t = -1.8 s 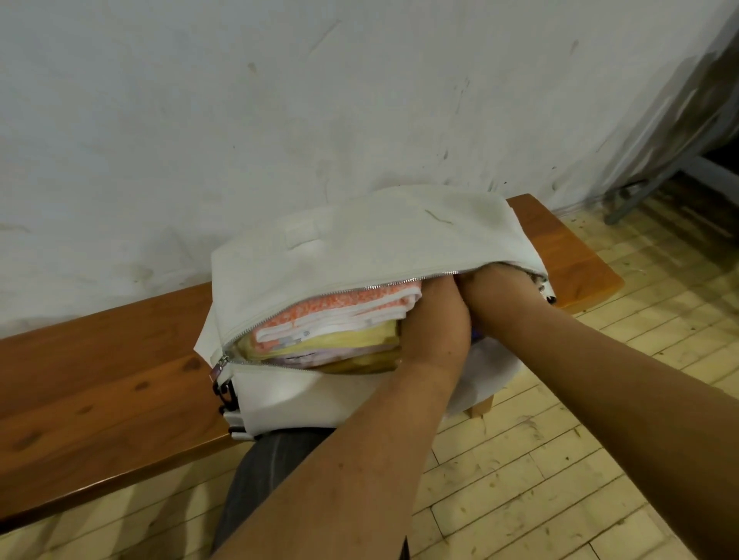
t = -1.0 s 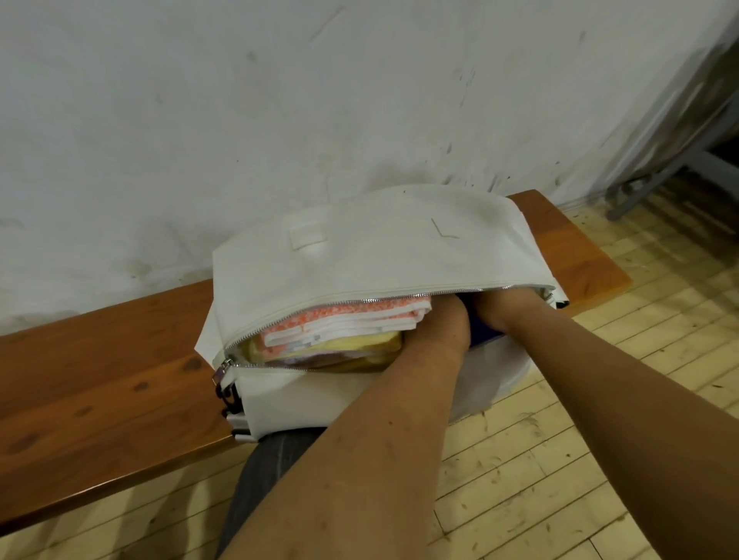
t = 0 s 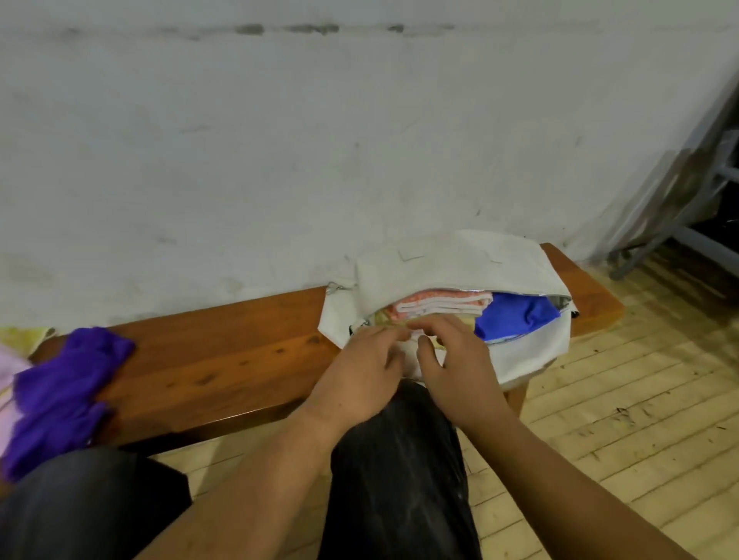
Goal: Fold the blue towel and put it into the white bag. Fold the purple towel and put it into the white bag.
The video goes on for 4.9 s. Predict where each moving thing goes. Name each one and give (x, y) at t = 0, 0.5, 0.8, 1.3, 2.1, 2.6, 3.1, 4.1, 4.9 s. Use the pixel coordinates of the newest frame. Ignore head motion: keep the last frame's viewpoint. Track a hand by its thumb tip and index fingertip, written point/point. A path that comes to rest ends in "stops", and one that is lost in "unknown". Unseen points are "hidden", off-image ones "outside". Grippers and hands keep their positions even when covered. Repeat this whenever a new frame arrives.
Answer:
purple towel: (63, 395) (63, 395) (63, 395) (63, 395) (63, 395) (63, 395) (63, 395) (231, 371) (259, 354)
left hand: (406, 347)/(415, 327) (305, 372)/(320, 353) (425, 358)/(433, 340) (493, 359)/(489, 354) (481, 360)/(482, 353) (434, 346)/(445, 339) (217, 399)/(230, 389) (182, 406)/(179, 370) (217, 406)/(209, 366)
right hand: (420, 338)/(409, 323) (369, 353)/(357, 342) (494, 346)/(485, 337) (548, 333)/(539, 335) (540, 341)/(540, 333) (464, 338)/(464, 333) (258, 396)/(251, 393) (184, 431)/(194, 412) (218, 369)/(208, 373)

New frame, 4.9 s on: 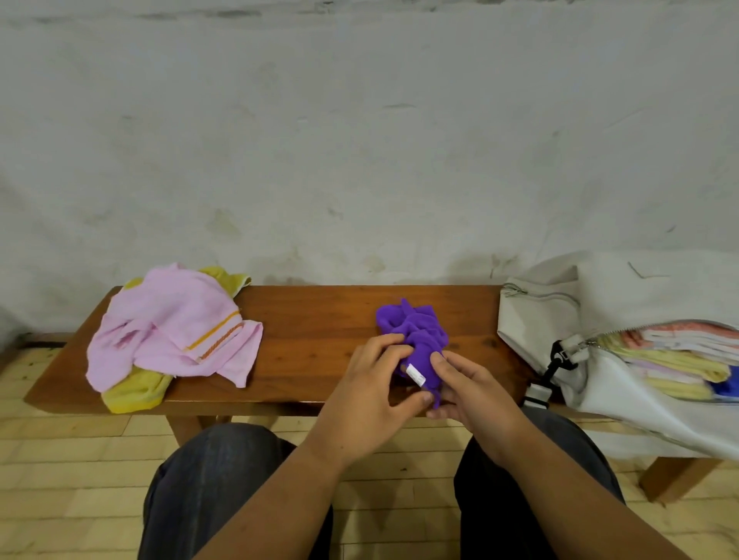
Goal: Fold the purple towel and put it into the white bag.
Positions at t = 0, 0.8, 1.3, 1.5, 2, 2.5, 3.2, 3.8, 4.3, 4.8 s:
purple towel: (416, 341) (411, 335) (411, 341) (409, 342) (411, 356) (374, 365) (388, 354) (384, 348) (378, 265) (383, 358)
left hand: (431, 393)/(419, 349) (409, 372)/(415, 382) (390, 354)/(395, 363) (378, 341)/(383, 351) (387, 360)/(390, 350) (366, 291)/(379, 300) (297, 289)/(312, 294) (295, 268)/(301, 264) (238, 242)/(253, 243) (279, 395)/(278, 406)
right hand: (431, 354)/(412, 354) (412, 379)/(408, 355) (434, 365)/(437, 368) (439, 364)/(441, 365) (456, 372)/(446, 348) (386, 364)/(394, 332) (470, 304)/(471, 322) (487, 300)/(479, 312) (495, 257)/(483, 239) (491, 420)/(486, 419)

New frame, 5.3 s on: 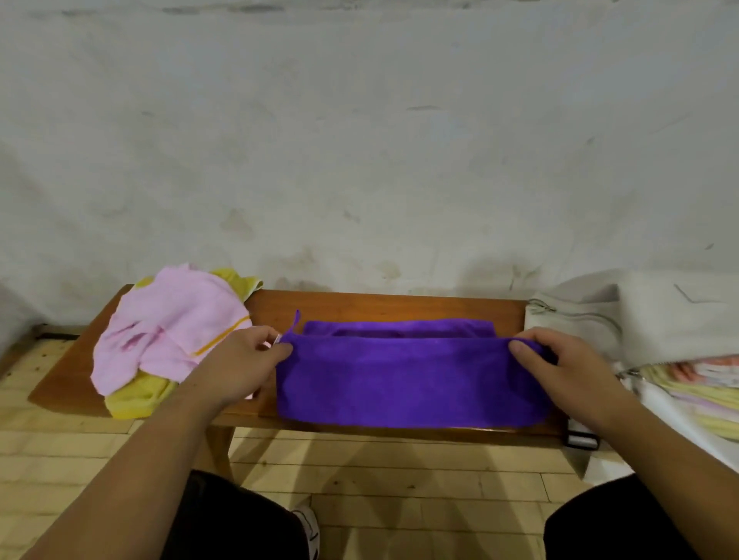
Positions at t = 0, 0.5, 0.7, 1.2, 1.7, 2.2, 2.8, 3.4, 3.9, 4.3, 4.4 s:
purple towel: (406, 375) (397, 363) (401, 365) (400, 366) (399, 366) (398, 370) (399, 363) (408, 350) (407, 351) (398, 353) (401, 357)
left hand: (289, 343)/(286, 359) (302, 320)/(300, 329) (305, 329)/(306, 327) (304, 319)/(306, 318) (307, 313)/(310, 318) (305, 322)/(300, 311) (298, 314)/(300, 311) (305, 304)/(303, 300) (390, 375)/(374, 332) (436, 437)/(423, 374) (443, 458)/(429, 392)
right hand: (511, 344)/(505, 354) (473, 324)/(473, 325) (480, 318)/(478, 312) (484, 326)/(481, 309) (483, 327)/(483, 320) (482, 328)/(487, 323) (489, 320)/(489, 321) (501, 289)/(493, 304) (479, 343)/(504, 331) (486, 361)/(495, 366) (490, 364)/(500, 366)

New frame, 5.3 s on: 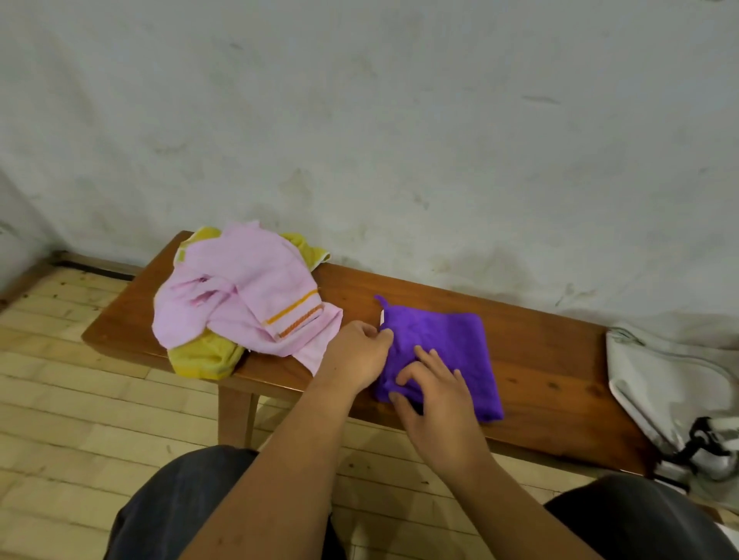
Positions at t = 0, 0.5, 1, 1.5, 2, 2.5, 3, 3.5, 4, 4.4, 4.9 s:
purple towel: (439, 358) (431, 358) (446, 372) (507, 403) (643, 432) outside outside outside outside outside outside
left hand: (390, 326)/(379, 331) (385, 340)/(380, 326) (397, 350)/(392, 337) (452, 375)/(449, 350) (528, 368)/(502, 363) outside outside outside outside outside outside
right hand: (393, 392)/(393, 386) (452, 367)/(462, 345) (469, 366)/(472, 379) (521, 388)/(520, 403) (617, 383)/(611, 375) outside outside outside outside outside outside

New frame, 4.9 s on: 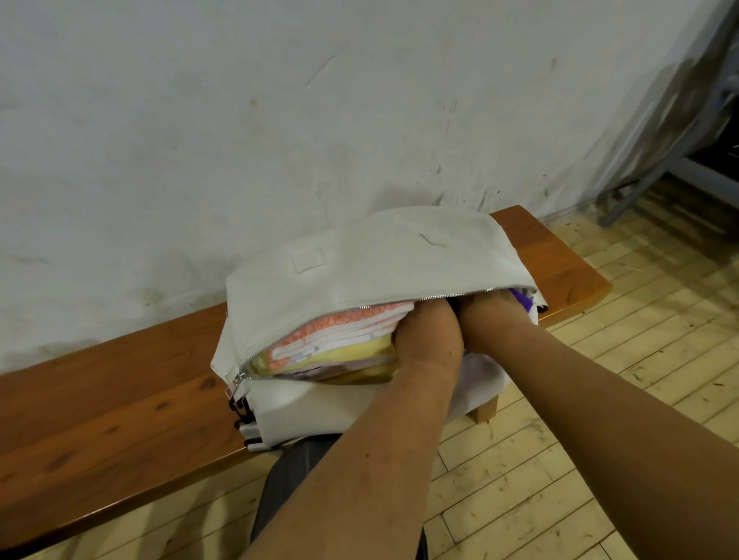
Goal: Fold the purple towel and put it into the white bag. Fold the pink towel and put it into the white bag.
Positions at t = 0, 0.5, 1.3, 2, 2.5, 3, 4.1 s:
purple towel: (485, 303) (464, 332) (444, 356) hidden hidden hidden hidden
pink striped towel: outside outside outside outside outside outside (161, 393)
left hand: (433, 308)/(435, 301) (434, 321)/(433, 311) (319, 417)/(345, 393) outside outside outside outside
right hand: (462, 320)/(456, 303) (448, 304)/(448, 303) (329, 394)/(323, 390) (5, 540)/(6, 513) outside/(2, 507) outside/(2, 500) (96, 408)/(106, 419)

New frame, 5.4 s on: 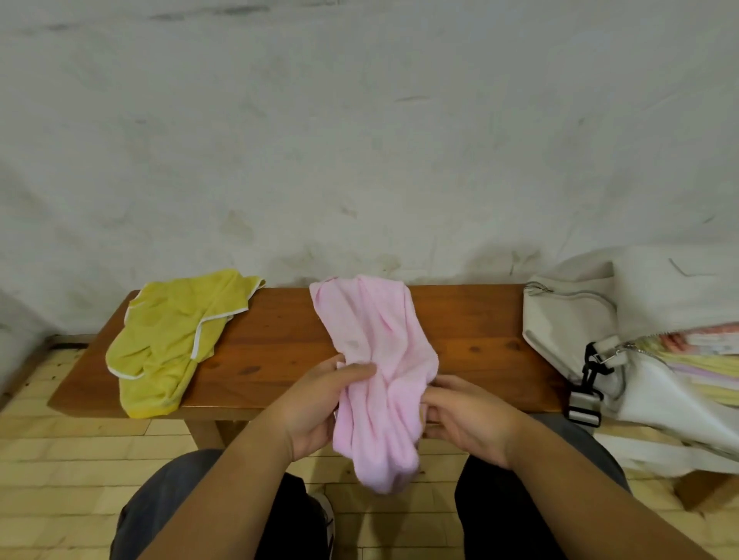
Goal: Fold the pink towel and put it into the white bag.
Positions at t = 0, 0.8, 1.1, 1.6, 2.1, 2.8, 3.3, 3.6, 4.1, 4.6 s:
pink striped towel: (379, 369) (390, 376) (401, 370) (389, 357) (367, 373) (358, 376) (379, 362) (390, 356) (400, 370) (401, 366)
left hand: (377, 368)/(386, 362) (344, 338)/(363, 341) (406, 415)/(405, 409) (326, 342)/(342, 341) (327, 367)/(338, 372) (276, 385)/(294, 396) (303, 406)/(303, 384) (312, 400)/(304, 386) (309, 410)/(302, 403) (296, 368)/(320, 361)
right hand: (401, 387)/(386, 389) (423, 385)/(402, 388) (431, 375)/(414, 360) (446, 351)/(433, 352) (423, 405)/(430, 386) (451, 399)/(445, 376) (504, 363)/(501, 342) (533, 351)/(515, 374) (510, 362)/(490, 383) (492, 390)/(485, 385)

